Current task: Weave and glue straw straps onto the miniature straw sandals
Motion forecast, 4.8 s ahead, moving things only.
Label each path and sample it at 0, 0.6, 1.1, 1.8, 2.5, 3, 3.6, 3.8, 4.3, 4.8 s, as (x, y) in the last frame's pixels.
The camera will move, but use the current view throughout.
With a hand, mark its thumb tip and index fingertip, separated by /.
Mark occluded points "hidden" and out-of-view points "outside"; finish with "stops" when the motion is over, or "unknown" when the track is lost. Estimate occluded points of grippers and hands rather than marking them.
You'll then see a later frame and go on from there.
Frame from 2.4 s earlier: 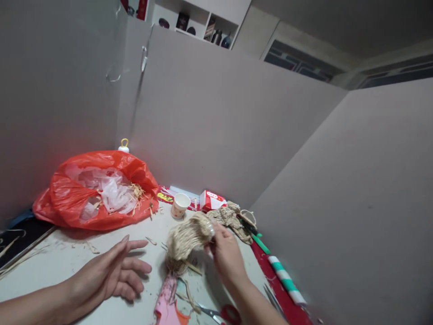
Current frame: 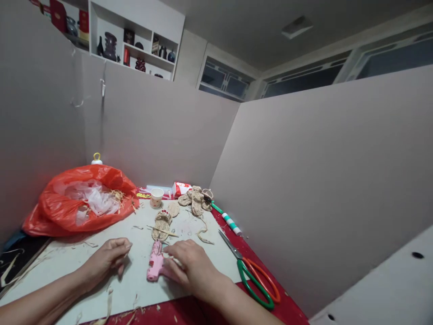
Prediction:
straw sandal with red beads: (162, 226) (162, 226) (184, 213) (211, 196) (193, 229) (189, 228) (198, 222) (200, 220) (197, 222) (183, 211)
flat straw strip: (163, 231) (163, 231) (185, 206) (207, 182) (187, 217) (191, 245) (162, 243) (153, 243) stops
left hand: (134, 243)/(125, 255) (138, 250)/(132, 257) (133, 237)/(124, 253) (139, 249)/(132, 260) (163, 227)/(162, 208) (176, 223)/(169, 222) (153, 209)/(142, 222) (143, 213)/(138, 208) (189, 214)/(190, 224) (188, 210)/(190, 222)
right hand: (166, 262)/(162, 258) (166, 215)/(168, 208) unknown

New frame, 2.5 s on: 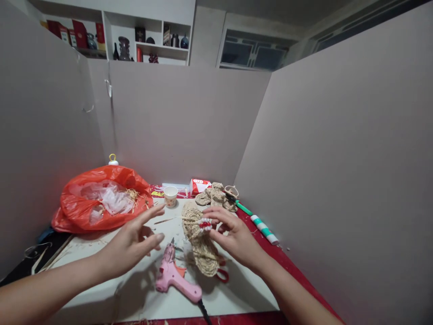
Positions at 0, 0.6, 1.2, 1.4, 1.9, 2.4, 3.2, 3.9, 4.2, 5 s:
straw sandal with white pearls: (217, 196) (217, 196) (217, 196) (217, 196) (217, 196) (217, 196) (217, 196) (217, 200) (221, 198) (185, 215)
straw sandal with red beads: (201, 240) (200, 236) (211, 229) (214, 227) (209, 229) (192, 215) (184, 214) (180, 212) (184, 208) hidden
flat straw strip: (196, 223) (204, 255) (172, 249) (162, 247) (162, 247) (162, 247) (162, 247) (162, 247) (162, 247) hidden
left hand: (163, 236)/(165, 212) (182, 230)/(177, 227) (159, 211)/(148, 225) (150, 215)/(146, 209) (199, 219)/(201, 231) (199, 214)/(203, 228) (179, 202)/(193, 214) (178, 202)/(187, 214) (179, 204)/(176, 214) (182, 202)/(194, 213)
right hand: (210, 229)/(201, 221) (208, 226)/(204, 221) (220, 220)/(217, 216) (223, 218)/(220, 214) (220, 221)/(219, 215) (240, 210)/(238, 205) (229, 233)/(228, 230) (218, 210)/(219, 214) (224, 206)/(223, 211) (194, 247)/(184, 229)

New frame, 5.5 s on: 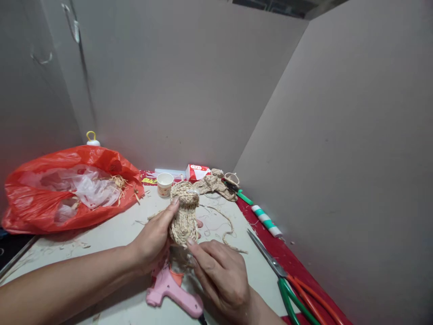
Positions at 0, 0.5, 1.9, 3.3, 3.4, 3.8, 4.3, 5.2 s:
straw sandal with white pearls: (184, 215) (187, 212) (225, 238) (245, 265) (248, 272) (237, 281) (230, 267) (230, 266)
left hand: (183, 199)/(199, 217) (179, 196)/(196, 211) (186, 209)/(203, 214) (194, 221)/(203, 235) (192, 214)/(200, 225) (196, 220)/(190, 229) (196, 217)/(188, 227) (195, 214)/(191, 213)
right hand: (198, 260)/(187, 240) (196, 265)/(191, 241) (207, 228)/(209, 243) (231, 228)/(207, 226) (229, 228)/(206, 233) (217, 232)/(206, 253) (195, 255)/(187, 251) (200, 251)/(187, 249)

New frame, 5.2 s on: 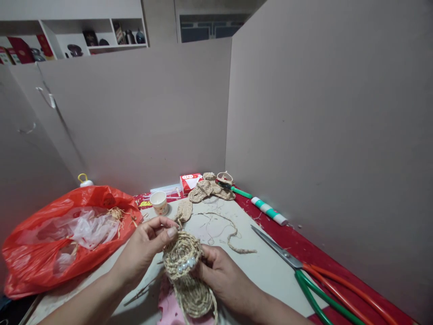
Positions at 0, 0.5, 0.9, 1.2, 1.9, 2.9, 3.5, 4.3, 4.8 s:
straw sandal with white pearls: (187, 274) (180, 275) (178, 278) (191, 248) (195, 241) (194, 249) (197, 261) (196, 248) (203, 260)
left hand: (177, 230)/(177, 230) (177, 228)/(177, 242) (178, 227)/(177, 242) (163, 213)/(182, 223) (186, 241)/(189, 222) (180, 250)/(181, 244) (180, 258)/(180, 251) (184, 245)/(183, 254) (185, 255)/(182, 274)
right hand: (185, 267)/(179, 269) (194, 252)/(191, 274) (192, 250)/(194, 279) (203, 229)/(193, 241) (206, 226)/(195, 228) (205, 241)/(202, 251) unknown

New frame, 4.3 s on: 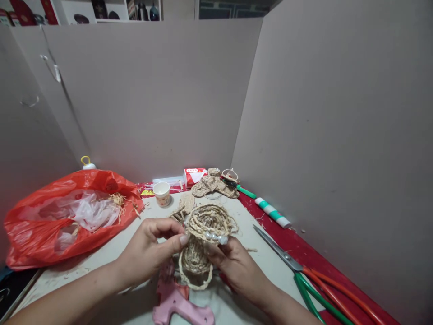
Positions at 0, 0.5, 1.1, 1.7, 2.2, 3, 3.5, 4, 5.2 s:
straw sandal with white pearls: (203, 242) (208, 254) (206, 254) (202, 252) (203, 252) (214, 244) (198, 253) (186, 243) (182, 233)
left hand: (191, 238)/(188, 247) (190, 248)/(185, 266) (188, 251)/(186, 267) (188, 249)/(190, 261) (191, 261)/(187, 276) (193, 243)/(201, 230) (194, 239)/(206, 245) (191, 231)/(200, 233) (186, 223)/(195, 223)
right hand: (204, 248)/(186, 239) (197, 253)/(188, 239) (195, 251)/(186, 239) (192, 249)/(185, 243) (189, 253)/(183, 247) (204, 241)/(196, 226) (203, 253)/(188, 248) (200, 242)/(193, 259) (197, 251)/(186, 255)

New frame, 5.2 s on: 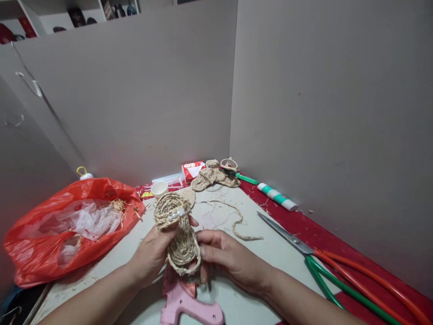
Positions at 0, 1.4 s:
straw sandal with white pearls: (178, 232) (175, 249)
left hand: (180, 222)/(191, 220) (179, 232)/(182, 218)
right hand: (194, 249)/(185, 255) (189, 265)/(181, 270)

